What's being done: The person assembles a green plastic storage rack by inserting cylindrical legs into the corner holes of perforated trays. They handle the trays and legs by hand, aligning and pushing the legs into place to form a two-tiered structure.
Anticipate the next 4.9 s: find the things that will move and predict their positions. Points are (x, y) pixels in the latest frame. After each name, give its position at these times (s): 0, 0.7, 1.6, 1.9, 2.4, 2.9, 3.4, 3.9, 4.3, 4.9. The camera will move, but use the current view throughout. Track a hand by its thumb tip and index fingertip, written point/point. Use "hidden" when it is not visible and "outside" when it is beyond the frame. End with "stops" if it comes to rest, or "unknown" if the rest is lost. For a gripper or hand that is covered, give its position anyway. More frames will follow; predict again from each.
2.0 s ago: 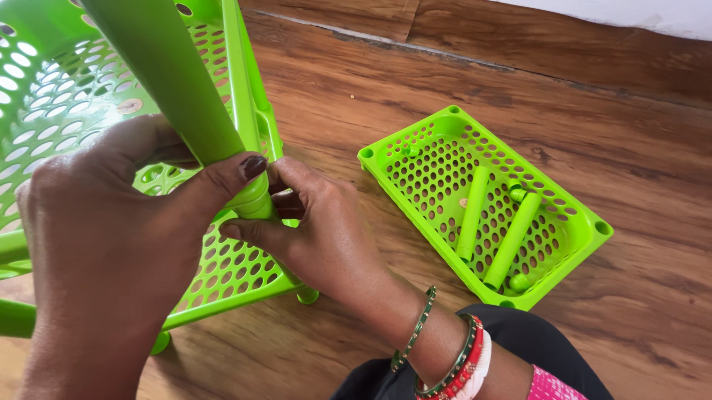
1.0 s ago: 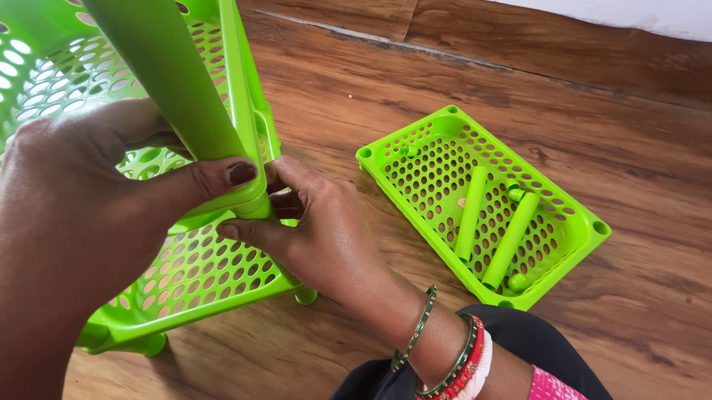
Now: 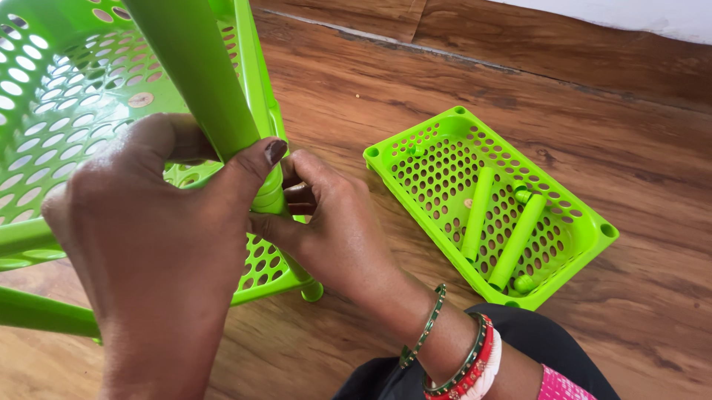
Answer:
green two-tier plastic rack: (140, 107) (140, 85) (138, 107) (138, 101) (139, 118) (145, 129) (116, 131) (151, 120) (147, 140) (115, 159)
green cylindrical plastic leg: (200, 72) (203, 69) (203, 72) (197, 65) (194, 43) outside outside outside outside hidden
left hand: (262, 148)/(215, 149) (256, 155)/(235, 122) (264, 166)/(206, 158) (263, 160)/(220, 145) (300, 185)/(214, 162) (186, 243)/(138, 205) (113, 265)/outside (98, 304)/outside (122, 253)/outside (271, 187)/(204, 100)
right hand: (246, 221)/(259, 180) (240, 224)/(260, 182) (247, 219)/(264, 178) (245, 218)/(257, 175) (280, 238)/(278, 203) (211, 278)/(216, 221) (117, 237)/(99, 151) outside/(5, 184) (160, 162)/(181, 114) (298, 102)/(310, 52)

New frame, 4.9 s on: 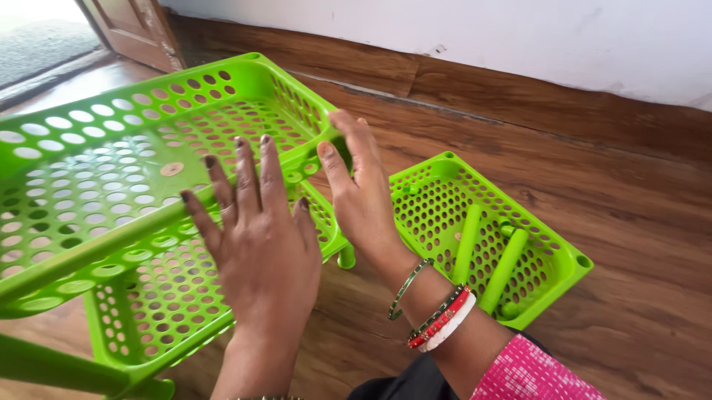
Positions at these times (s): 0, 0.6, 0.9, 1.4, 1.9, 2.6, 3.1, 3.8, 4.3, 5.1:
green two-tier plastic rack: (171, 189) (173, 183) (173, 189) (285, 196) (285, 196) (285, 196) (285, 196) (136, 180) (142, 183) (145, 177)
green cylindrical plastic leg: (467, 244) (467, 244) (467, 244) (467, 244) (474, 226) (459, 214) (392, 34) (280, 34) (302, 29) (308, 30)
left hand: (300, 207)/(258, 144) (347, 172)/(338, 119) (357, 162)/(341, 119) (437, 183)/(423, 144) (464, 236)/(455, 243) (458, 238)/(455, 243) (385, 125)/(375, 99) (301, 127)/(303, 123) (297, 124)/(303, 125) (303, 158)/(309, 127)
right hand: (322, 145)/(331, 111) (361, 158)/(356, 117) (364, 156)/(351, 119) (440, 155)/(428, 144) (458, 254)/(462, 245) (462, 243)/(455, 239) (383, 142)/(376, 104) (308, 130)/(316, 102) (297, 124)/(315, 97) (300, 109)/(325, 84)

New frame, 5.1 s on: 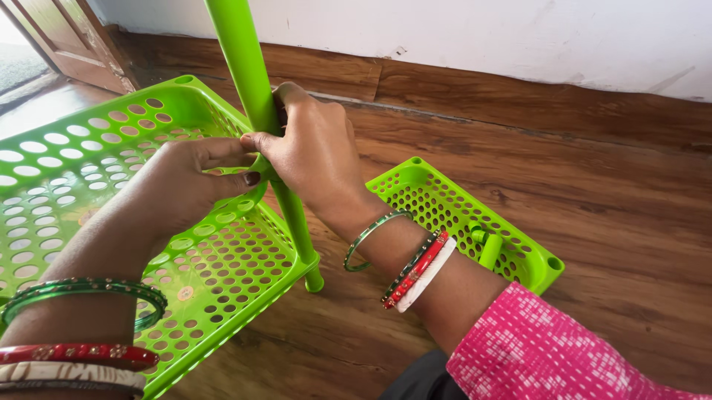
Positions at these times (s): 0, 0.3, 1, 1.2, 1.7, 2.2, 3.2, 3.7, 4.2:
green cylindrical plastic leg: (241, 56) (247, 61) (255, 66) (250, 63) (244, 64) (258, 68) (244, 61) (241, 76) (245, 78)
right hand: (246, 136)/(272, 107) (258, 143)/(238, 99) (255, 139)/(228, 91) (254, 142)/(238, 104) (207, 109)/(223, 90) (190, 40)/(222, 70) (204, 69)/(246, 105) (204, 22)/(240, 54) (233, 18)/(246, 54)

